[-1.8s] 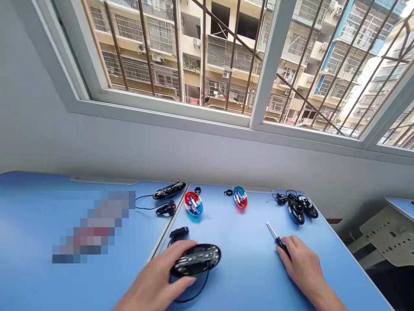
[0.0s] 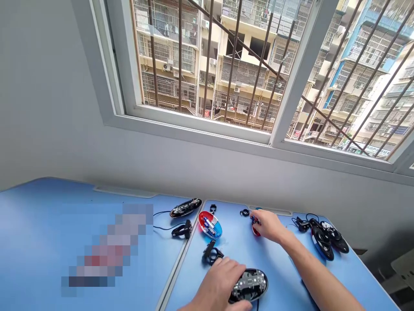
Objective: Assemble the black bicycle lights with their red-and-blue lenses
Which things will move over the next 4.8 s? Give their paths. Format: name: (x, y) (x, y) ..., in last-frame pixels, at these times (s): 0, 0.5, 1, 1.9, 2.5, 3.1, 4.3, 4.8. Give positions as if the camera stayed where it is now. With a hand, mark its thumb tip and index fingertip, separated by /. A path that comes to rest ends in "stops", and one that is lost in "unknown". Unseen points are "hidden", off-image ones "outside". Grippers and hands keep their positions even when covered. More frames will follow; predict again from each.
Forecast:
black bicycle light base with wired switch: (246, 286) (252, 296) (245, 286) (249, 298) (248, 294) (250, 294) (250, 285) (253, 281)
blue and silver battery: hidden (241, 250) (253, 251) (262, 267) (269, 262) (264, 269) (262, 267) (270, 257)
left hand: (243, 308)/(246, 282) outside/(247, 294) outside/(247, 286) outside/(250, 284) outside/(249, 287) (232, 303)/(249, 265) outside/(247, 250) outside/(250, 254)
right hand: (254, 223)/(251, 219) (248, 258)/(234, 252) (256, 261)/(248, 248) (262, 275)/(259, 260) (266, 264)/(268, 254) (261, 268)/(260, 259) (260, 276)/(258, 267) (267, 257)/(267, 251)

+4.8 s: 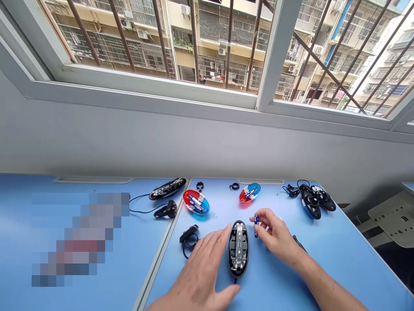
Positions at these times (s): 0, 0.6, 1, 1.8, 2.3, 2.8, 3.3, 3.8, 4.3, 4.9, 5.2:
blue and silver battery: (256, 225) (253, 227) (247, 227) (243, 231) (244, 233) (243, 238) (242, 241) (241, 241) (235, 235) stops
left hand: (223, 282)/(234, 227) (226, 281)/(232, 218) (235, 279)/(239, 218) (238, 279)/(238, 220) (238, 278)/(240, 218) (241, 280)/(240, 219) (239, 278)/(241, 219) (237, 274)/(236, 217) (234, 274)/(233, 218) (229, 262)/(232, 219) (227, 259)/(230, 218)
right hand: (254, 226)/(254, 221) (251, 230)/(250, 222) (247, 232)/(245, 222) (243, 234)/(240, 231) (244, 234)/(241, 235) (250, 236)/(240, 234) (248, 238)/(238, 239) (246, 249)/(235, 233) (239, 269)/(234, 233) (232, 267)/(231, 231) (234, 266)/(235, 230)

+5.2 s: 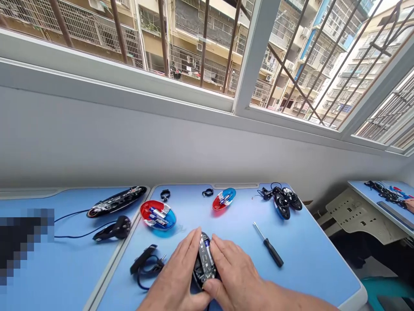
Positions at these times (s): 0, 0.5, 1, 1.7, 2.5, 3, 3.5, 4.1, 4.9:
black bicycle light base with wired switch: (205, 261) (207, 262) (205, 265) (206, 265) (211, 264) (212, 263) (210, 265) (210, 269) (206, 272)
left hand: (197, 279)/(202, 232) (203, 286)/(204, 233) (206, 289)/(205, 230) (207, 286)/(205, 231) (211, 296)/(204, 230) (213, 296)/(205, 230) (210, 307)/(202, 232) outside/(205, 234) (20, 240)/outside
right hand: (205, 287)/(207, 244) (214, 285)/(207, 263) (217, 275)/(207, 267) (212, 274)/(204, 257) (218, 204)/(218, 197) (222, 206)/(220, 199) (223, 206)/(221, 200) (226, 197)/(225, 202) (219, 229)/(220, 229)

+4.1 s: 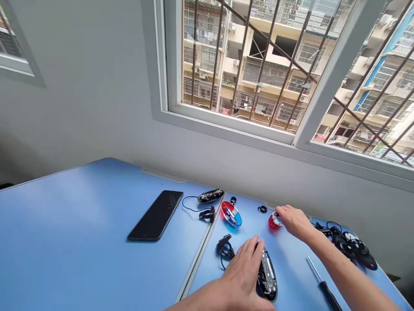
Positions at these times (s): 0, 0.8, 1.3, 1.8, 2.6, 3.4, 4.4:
black bicycle light base with wired switch: (266, 274) (265, 273) (265, 273) (265, 273) (265, 273) (270, 277) (278, 281)
blue and silver battery: hidden (279, 245) (277, 245) (275, 245) (275, 247) (273, 247) (295, 257)
left hand: outside/(261, 241) (187, 199)/(181, 183) (175, 202)/(173, 198) unknown
right hand: (280, 216)/(278, 220) (278, 240)/(276, 242) (276, 241)/(274, 243) (274, 243)/(273, 243) (274, 243)/(273, 245) (273, 248)/(272, 253) (296, 252)/(290, 253)

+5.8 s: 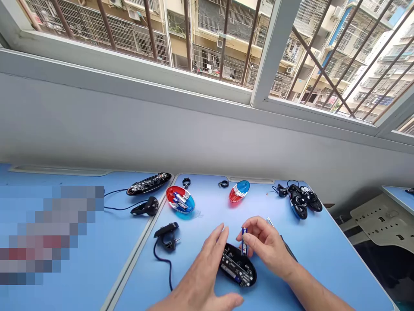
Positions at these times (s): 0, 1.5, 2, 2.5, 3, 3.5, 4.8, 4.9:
blue and silver battery: (244, 240) (240, 247) (239, 249) (240, 242) (241, 244) (241, 248) stops
left hand: (225, 292)/(226, 229) (235, 298)/(233, 233) outside/(231, 234) (234, 302)/(231, 233) (230, 294)/(233, 232) stops
right hand: (242, 234)/(242, 232) (239, 243)/(241, 242) (239, 244)/(240, 244) (240, 238)/(240, 235) (241, 243)/(236, 238) (241, 245)/(234, 242) (243, 250)/(239, 257) (242, 250)/(240, 258)

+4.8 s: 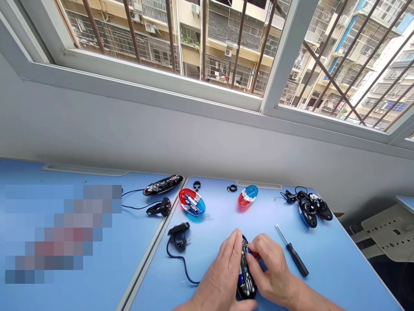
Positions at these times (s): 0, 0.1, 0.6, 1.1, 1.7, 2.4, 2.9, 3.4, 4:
black bicycle light base with wired switch: (246, 270) (246, 270) (246, 271) (245, 262) (244, 260) (244, 265) (241, 259) stops
blue and silver battery: (241, 277) (241, 278) (240, 278) (239, 268) (238, 266) (239, 272) (238, 266) (243, 266) (243, 267)
blue and silver battery: (250, 252) (251, 253) (249, 254) (248, 255) (247, 253) (247, 257) (246, 253) (243, 249) (242, 249)
left hand: (239, 299)/(240, 234) (239, 299)/(241, 234) (238, 300)/(241, 235) (240, 290)/(237, 229) (241, 286)/(235, 230) (240, 289)/(237, 232) (240, 286)/(234, 230) (229, 271)/(245, 238) (229, 278)/(243, 254)
right hand: (253, 255)/(250, 262) (253, 255)/(250, 263) (253, 258)/(248, 269) (259, 253)/(255, 254) (246, 261)/(247, 270) (243, 267)/(248, 264) (243, 283)/(239, 249) (256, 279)/(247, 244) (253, 274)/(249, 241)

